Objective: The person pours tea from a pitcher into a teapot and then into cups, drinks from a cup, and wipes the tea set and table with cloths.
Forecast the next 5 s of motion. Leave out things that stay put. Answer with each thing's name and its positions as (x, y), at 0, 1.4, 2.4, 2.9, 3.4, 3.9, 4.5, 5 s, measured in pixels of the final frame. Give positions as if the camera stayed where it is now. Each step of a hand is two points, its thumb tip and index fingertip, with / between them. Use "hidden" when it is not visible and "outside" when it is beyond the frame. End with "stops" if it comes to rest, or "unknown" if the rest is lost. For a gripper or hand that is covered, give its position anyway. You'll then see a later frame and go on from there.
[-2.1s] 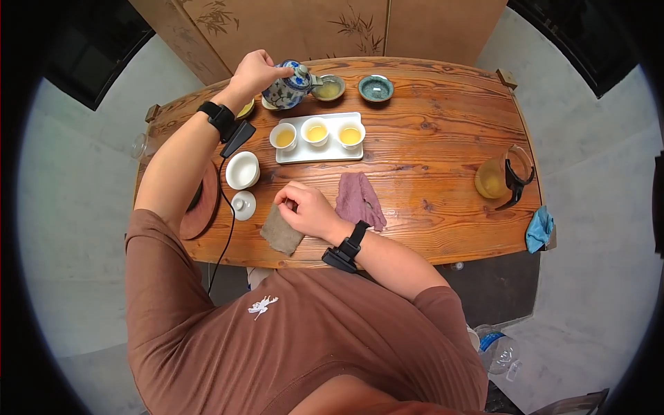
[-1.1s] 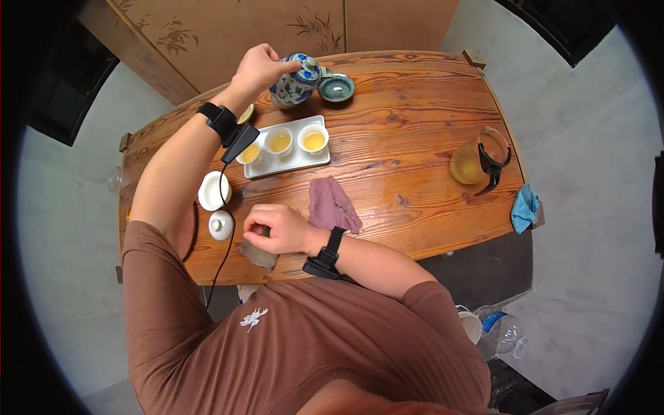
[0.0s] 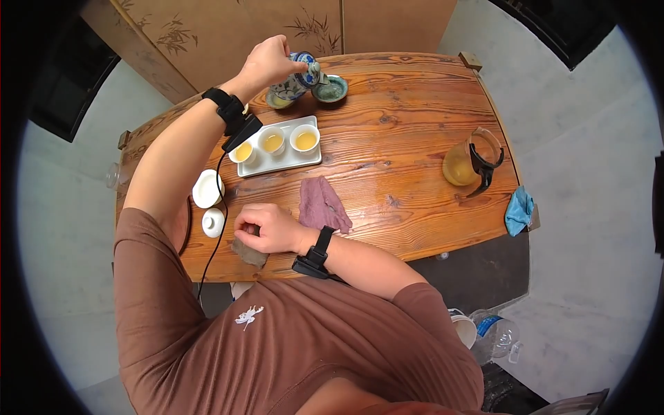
blue and white floral teapot: (294, 80) (297, 78) (298, 76) (214, 90) (172, 127) (174, 132) (172, 139) (170, 140)
left hand: (304, 67)/(282, 59) (309, 70)/(289, 60) (302, 63)/(279, 62) (180, 93)/(183, 100) (155, 139)/(157, 142) (160, 144)/(161, 147) (161, 149)/(160, 153) (158, 153)/(158, 156)

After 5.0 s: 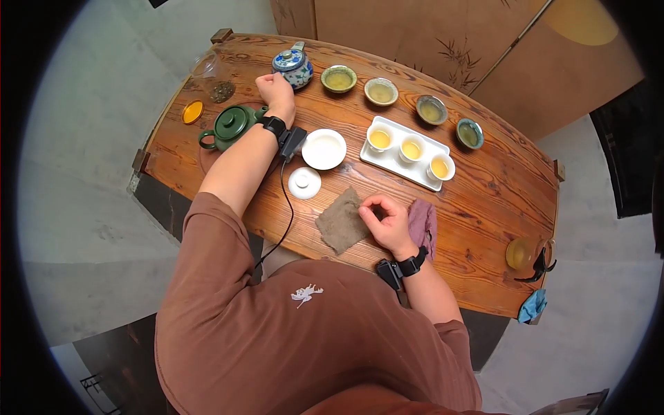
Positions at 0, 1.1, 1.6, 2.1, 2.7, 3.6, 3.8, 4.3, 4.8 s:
small white teacup: (380, 138) (380, 138) (380, 138) (381, 136) (380, 136) (325, 126) (319, 128) (313, 130) (312, 134)
white gaiwan bowl: (324, 149) (324, 149) (324, 148) (317, 141) stops
left hand: (277, 73)/(273, 77) (322, 187)/(298, 136) (329, 171)/(309, 125) (323, 161)/(302, 123) (322, 161)/(301, 124) (320, 161)/(298, 122) stops
right hand: (360, 210)/(362, 207) (368, 201)/(372, 188) (379, 158)/(403, 115) (371, 151)/(386, 106) (371, 148)/(380, 107) (319, 141)/(314, 97) (319, 142)/(303, 102) (322, 142)/(294, 113) (316, 142)/(291, 123)

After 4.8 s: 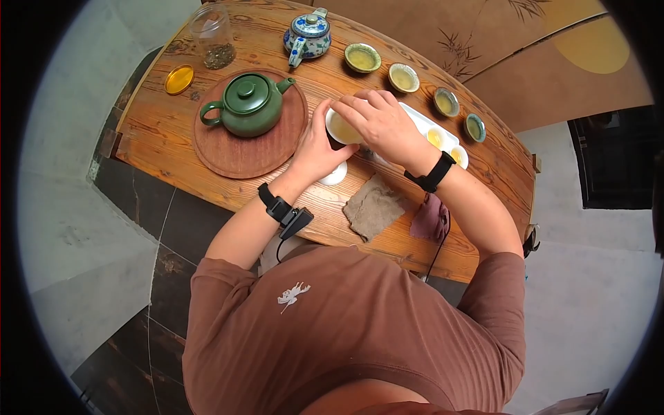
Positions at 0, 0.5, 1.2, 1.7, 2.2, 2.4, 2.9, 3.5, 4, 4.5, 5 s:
small white teacup: (354, 117) (355, 108) (381, 104) (415, 117) (413, 122) stops
small white teacup: (435, 137) (435, 137) (435, 137) (435, 137) (435, 137) (435, 137) (435, 137) (438, 138) (432, 114) (373, 107) (363, 111)
right hand: (361, 127)/(338, 103) (354, 138)/(333, 121) (376, 117)/(383, 79) (415, 127)/(417, 95) (412, 135)/(413, 104) (413, 136)/(412, 104) (419, 144)/(428, 100) (437, 149)/(445, 110) (426, 126)/(441, 93) (376, 122)/(374, 90) (374, 123)/(360, 98)

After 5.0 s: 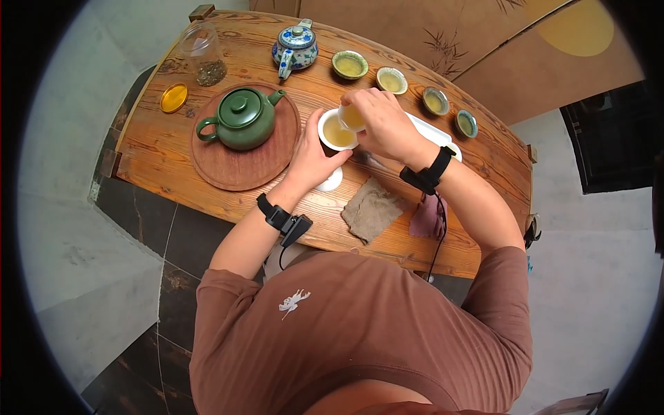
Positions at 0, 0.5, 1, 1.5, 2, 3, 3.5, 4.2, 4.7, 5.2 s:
small white teacup: (353, 116) (350, 116) (349, 116) (348, 110) (373, 107) (429, 139) stops
small white teacup: (452, 153) (452, 153) (452, 153) (452, 153) (452, 153) hidden hidden (453, 155) (465, 137) (395, 108)
right hand: (364, 128)/(348, 104) (360, 126)/(342, 110) (350, 132)/(336, 116) (345, 138)/(333, 130) (371, 121)/(374, 94) (429, 149)/(434, 131) (427, 150)/(432, 130) (441, 165)/(464, 136) (454, 145)/(478, 116) (386, 123)/(396, 80)

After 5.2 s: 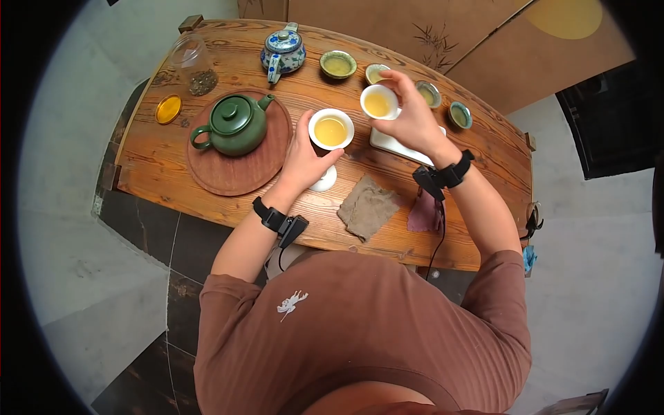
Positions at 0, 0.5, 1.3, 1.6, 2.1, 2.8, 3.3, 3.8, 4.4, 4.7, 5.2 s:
small white teacup: (380, 103) (344, 116) (341, 113) (340, 109) (337, 114) (338, 109) (378, 107) (458, 133) (445, 143) stops
right hand: (374, 119)/(381, 76) (351, 131)/(340, 94) (354, 125)/(334, 95) (352, 119)/(332, 89) (345, 123)/(327, 102) (339, 131)/(318, 115) (369, 120)/(384, 83) (447, 140)/(464, 116) (436, 151)/(452, 126) (436, 149)/(454, 126) (436, 151)/(442, 128)

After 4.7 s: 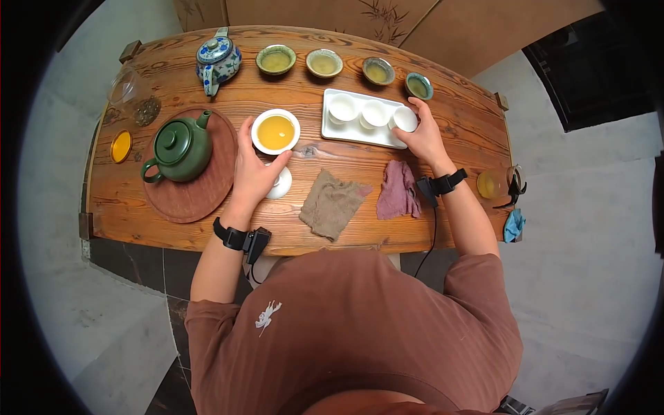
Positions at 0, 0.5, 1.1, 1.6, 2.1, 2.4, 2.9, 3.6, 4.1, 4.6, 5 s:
white gaiwan bowl: (275, 132) (275, 131) (275, 131) (275, 131) (275, 132) (276, 132) (273, 133) (274, 132) (287, 132) (360, 132) (446, 155)
right hand: (395, 129)/(411, 100) (394, 131)/(396, 106) (394, 125)/(387, 116) (394, 124)/(397, 116) (397, 117)/(401, 115) (346, 150)/(346, 135) (281, 163)/(292, 103) (273, 155)/(286, 99) (281, 162)/(298, 99) (350, 168)/(376, 94) (434, 184)/(465, 126)

